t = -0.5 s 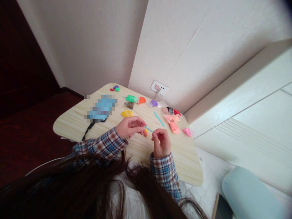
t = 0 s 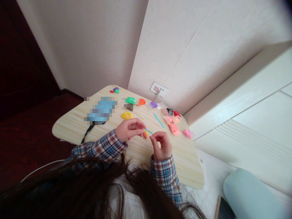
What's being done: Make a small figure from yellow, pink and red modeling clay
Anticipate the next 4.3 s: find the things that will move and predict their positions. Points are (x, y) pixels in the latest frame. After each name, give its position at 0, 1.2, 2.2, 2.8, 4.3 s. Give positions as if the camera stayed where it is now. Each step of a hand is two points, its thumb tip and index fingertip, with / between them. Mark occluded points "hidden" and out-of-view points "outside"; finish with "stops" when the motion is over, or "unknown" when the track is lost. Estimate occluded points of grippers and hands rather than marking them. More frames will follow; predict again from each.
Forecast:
left hand: (147, 133)/(145, 129) (148, 135)/(145, 131) (148, 135)/(145, 131) (147, 136)/(145, 132) (147, 141)/(148, 132)
right hand: (152, 136)/(152, 138) (152, 139)/(150, 140) (153, 139)/(150, 138) (155, 137)/(151, 136) (148, 141)/(148, 141)

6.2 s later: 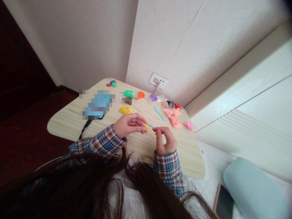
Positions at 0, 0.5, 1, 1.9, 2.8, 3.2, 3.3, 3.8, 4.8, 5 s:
small yellow and pink clay figure: (146, 128) (146, 128) (147, 126) (147, 126) (147, 127) (146, 128) (145, 127) (149, 123) (149, 121) (149, 121)
left hand: (147, 132)/(146, 124) (146, 130)/(145, 125) (146, 124)/(146, 123) (148, 129)/(146, 123) (147, 128)/(149, 125) (144, 128)/(146, 127) (144, 127)/(145, 126) (149, 126)/(150, 122) (151, 123)/(150, 122) (151, 124)/(150, 123)
right hand: (158, 131)/(153, 131) (152, 130)/(152, 133) (153, 130)/(151, 131) (152, 131)/(150, 128) (159, 131)/(158, 131) (159, 130)/(157, 130) (159, 130)/(157, 129) (158, 129)/(156, 128) stops

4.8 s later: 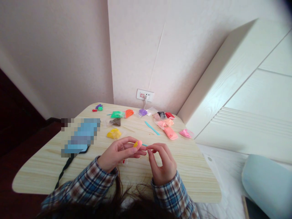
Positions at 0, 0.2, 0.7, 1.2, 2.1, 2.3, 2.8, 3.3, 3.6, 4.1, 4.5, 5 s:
small yellow and pink clay figure: (138, 145) (138, 145) (138, 147) (139, 149) (138, 149) (138, 148) (138, 147) (138, 148) (139, 150) (142, 155) stops
left hand: (140, 148)/(140, 145) (140, 149)/(141, 146) (142, 153)/(139, 146) (141, 154)/(143, 147) (141, 154)/(142, 147) (140, 154)/(141, 147) (141, 152)/(142, 146) (140, 152)/(142, 146) (140, 154)/(143, 147) (143, 159)/(147, 152) stops
right hand: (151, 151)/(147, 150) (150, 151)/(147, 150) (155, 149)/(153, 152) (154, 152)/(151, 153) (152, 151)/(152, 148) (152, 151)/(152, 147) (154, 150)/(151, 148) (153, 151)/(151, 154) (150, 154)/(147, 153) (149, 155)/(144, 153) (147, 157)/(145, 154) (150, 155)/(147, 151)

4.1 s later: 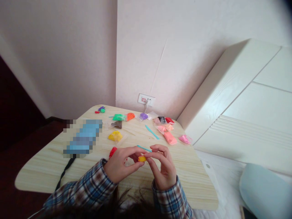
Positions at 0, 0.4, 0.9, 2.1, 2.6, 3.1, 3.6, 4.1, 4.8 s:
small yellow and pink clay figure: (142, 158) (142, 158) (144, 158) (143, 158) (137, 151) (135, 147) stops
left hand: (143, 162)/(147, 156) (143, 163)/(147, 156) (144, 163)/(147, 157) (144, 163)/(147, 156) (140, 156)/(139, 149) (137, 152)/(137, 145) (138, 153)/(137, 146) stops
right hand: (149, 158)/(145, 156) (148, 160)/(145, 158) (151, 158)/(147, 154) (148, 159)/(147, 156) (153, 156)/(150, 154) (142, 160)/(143, 160) (143, 160)/(143, 159) (143, 158)/(146, 160) (146, 157)/(144, 161)

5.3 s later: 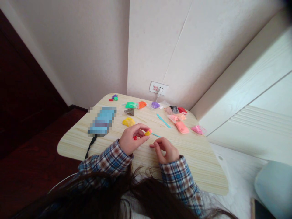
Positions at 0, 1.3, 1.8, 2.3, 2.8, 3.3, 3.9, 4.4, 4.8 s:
small yellow and pink clay figure: (148, 132) (147, 132) (148, 132) (149, 135) (153, 143) (154, 143) stops
left hand: (150, 138)/(149, 131) (150, 137)/(149, 130) (151, 138)/(149, 131) (152, 141)/(153, 132) (155, 147)/(158, 139) (155, 149)/(158, 141) (158, 153)/(159, 140) stops
right hand: (156, 143)/(155, 146) (156, 144)/(154, 144) (153, 145)/(153, 146) (157, 143)/(156, 143) (162, 144)/(162, 143) (161, 145)/(161, 144) stops

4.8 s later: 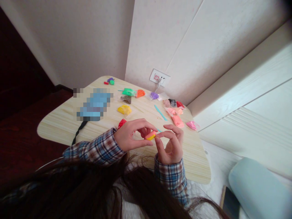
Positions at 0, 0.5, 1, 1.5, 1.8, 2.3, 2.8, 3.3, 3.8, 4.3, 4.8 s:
small yellow and pink clay figure: (151, 136) (151, 135) (151, 136) (150, 134) (127, 106) (108, 105) (141, 121) (148, 132) (153, 136) (151, 136) (151, 136)
left hand: (154, 144)/(157, 132) (154, 143)/(157, 133) (154, 143)/(157, 134) (153, 139)/(155, 130) (126, 110)/(128, 105) (108, 105)/(109, 105) (142, 122)/(144, 120) (150, 131)/(148, 129) (156, 139)/(152, 133) (155, 139)/(151, 135) (153, 139)/(151, 134)
right hand: (157, 137)/(157, 136) (156, 137)/(160, 135) (157, 137)/(162, 130) (160, 136)/(164, 130) (161, 135)/(163, 131) (164, 136)/(160, 135) (155, 136)/(154, 135) (156, 135)/(155, 135) (163, 138)/(161, 139) (159, 138)/(157, 138) (157, 139)/(156, 139)

